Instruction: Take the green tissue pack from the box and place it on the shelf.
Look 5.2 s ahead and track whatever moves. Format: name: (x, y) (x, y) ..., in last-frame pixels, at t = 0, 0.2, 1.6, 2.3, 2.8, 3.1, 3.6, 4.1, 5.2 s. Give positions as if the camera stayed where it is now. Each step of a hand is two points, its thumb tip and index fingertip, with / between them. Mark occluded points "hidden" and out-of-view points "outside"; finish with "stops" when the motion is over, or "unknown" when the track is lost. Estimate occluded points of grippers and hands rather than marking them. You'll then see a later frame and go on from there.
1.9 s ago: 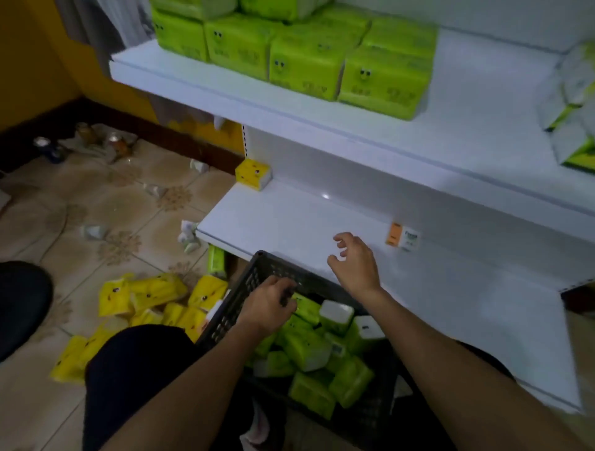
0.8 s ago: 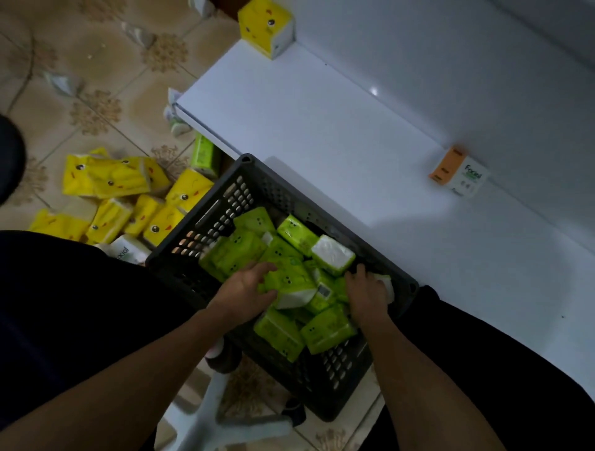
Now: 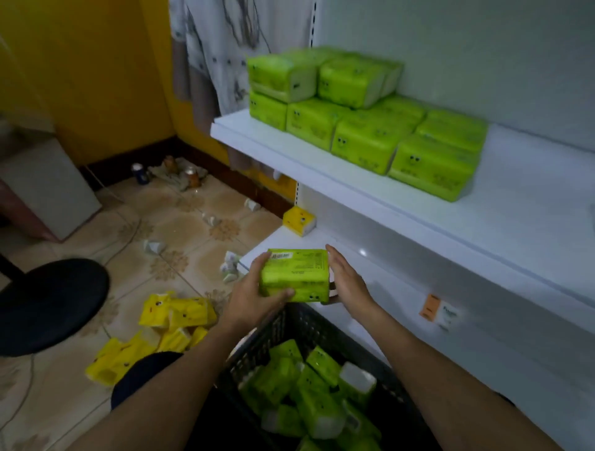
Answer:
green tissue pack: (296, 274) (279, 231) (329, 96) stops
green tissue pack: (357, 382) (357, 382) (357, 382) (357, 382) (357, 382) (357, 382) (357, 382) (350, 389) (276, 251)
left hand: (292, 290)/(272, 251) (274, 234)/(250, 226) (301, 142)/(297, 130) (303, 185)/(305, 173) (311, 306)/(313, 287) (313, 374)/(308, 364) (332, 402)/(327, 382) (328, 395)/(326, 385) (277, 250)/(271, 247)
right hand: (328, 252)/(323, 241) (319, 211)/(303, 208) (343, 108)/(362, 78) (343, 136)/(365, 96) (335, 256)/(343, 232) (345, 353)/(355, 336) (349, 396)/(358, 386) (364, 394)/(370, 381) (275, 267)/(291, 242)

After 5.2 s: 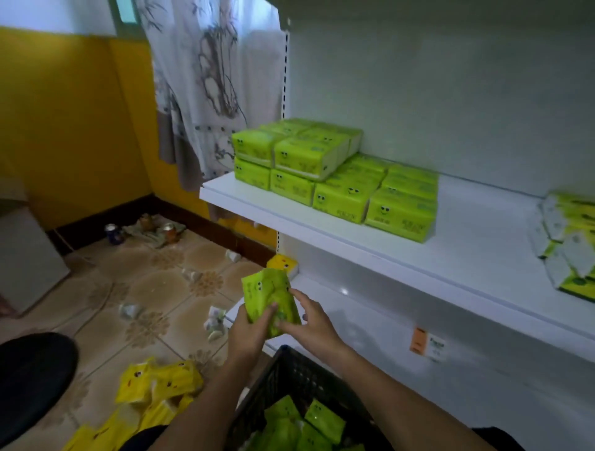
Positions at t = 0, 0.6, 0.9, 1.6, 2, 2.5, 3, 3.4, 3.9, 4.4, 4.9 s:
green tissue pack: (270, 300) (278, 225) (327, 189) (375, 171) (374, 164) (375, 155) stops
green tissue pack: outside outside outside outside outside outside outside outside outside outside (311, 360)
left hand: (274, 300)/(266, 297) (279, 224)/(255, 211) (320, 182)/(295, 170) (337, 213)/(329, 212) (334, 217)/(321, 216) (334, 216)/(324, 215) (322, 300)/(319, 285) (315, 420)/(307, 402) outside outside (316, 380)/(294, 352)
right hand: (273, 317)/(285, 290) (278, 261)/(286, 201) (341, 204)/(355, 159) (389, 170)/(401, 152) (388, 160)/(399, 148) (386, 173)/(391, 147) (374, 221)/(383, 195) (352, 373)/(359, 349) outside outside (314, 386)/(326, 357)

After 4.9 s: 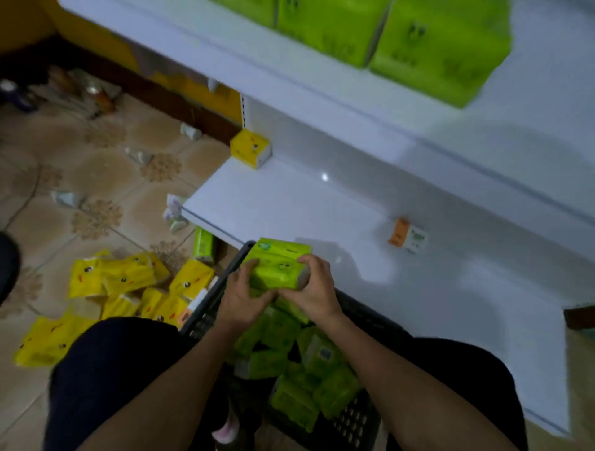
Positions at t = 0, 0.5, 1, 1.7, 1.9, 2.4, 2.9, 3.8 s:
green tissue pack: (278, 265) (193, 116) outside outside outside outside outside outside
left hand: (280, 293)/(257, 259) (152, 133)/(147, 88) outside (302, 5)/outside outside (258, 54)/(248, 60) (264, 130)/(262, 123) (282, 375)/(277, 356)
right hand: (279, 295)/(296, 263) (224, 156)/(237, 108) outside outside outside outside (360, 39)/outside (308, 369)/(318, 358)

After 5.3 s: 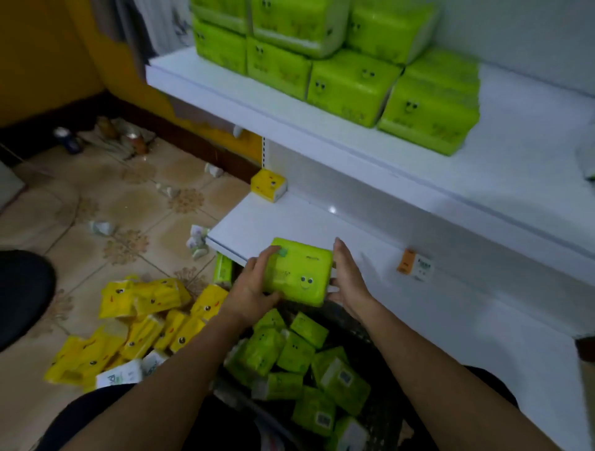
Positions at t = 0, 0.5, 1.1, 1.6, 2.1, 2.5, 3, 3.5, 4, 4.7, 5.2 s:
green tissue pack: (298, 272) (258, 173) (396, 54) (372, 51) (363, 51) stops
green tissue pack: (344, 384) (344, 384) (344, 384) (344, 384) (344, 384) (344, 384) (351, 378) (342, 374) (339, 378) (344, 402) (341, 364)
left hand: (284, 293)/(278, 243) (236, 214)/(223, 162) (309, 103)/(309, 93) (326, 134)/(319, 133) (317, 158)/(318, 138) (309, 292)/(305, 273) (332, 380)/(328, 365) (305, 392)/(300, 378) (309, 385)/(302, 373) (340, 416)/(332, 404) (338, 359)/(322, 345)
right hand: (333, 236)/(329, 239) (261, 213)/(289, 136) (403, 82)/(452, 16) (378, 71)/(413, 23) (385, 100)/(401, 53) (350, 270)/(360, 238) (357, 381)/(362, 375) (344, 391)/(344, 375) (338, 385)/(342, 360) (354, 406)/(352, 393) (343, 387)/(338, 363)

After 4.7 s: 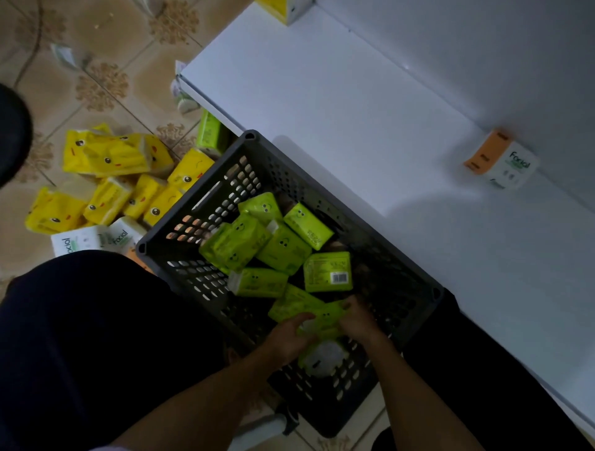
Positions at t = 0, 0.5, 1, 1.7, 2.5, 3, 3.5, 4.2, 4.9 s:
green tissue pack: (325, 319) (319, 290) hidden hidden hidden hidden hidden hidden hidden
left hand: (313, 335)/(310, 316) (316, 283)/(304, 256) unknown
right hand: (338, 324)/(341, 308) (314, 318)/(322, 282) unknown

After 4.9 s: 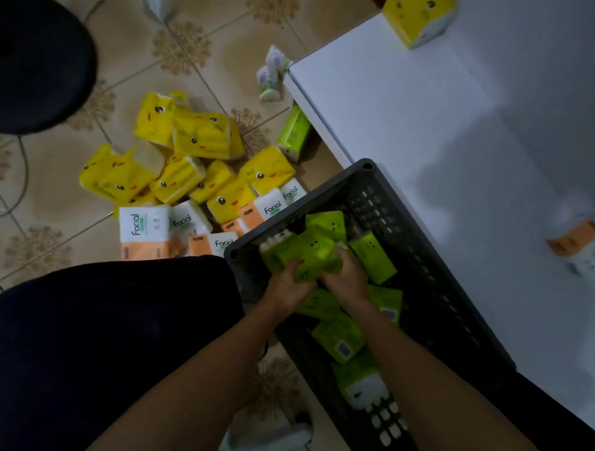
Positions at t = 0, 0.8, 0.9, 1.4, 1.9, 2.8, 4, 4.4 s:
green tissue pack: (311, 254) (338, 285) (348, 284) hidden hidden hidden hidden hidden
left hand: (313, 280)/(301, 259) (309, 278)/(298, 238) (311, 263)/(294, 211) unknown
right hand: (318, 275)/(329, 251) (340, 297)/(355, 246) (359, 286)/(379, 223) unknown

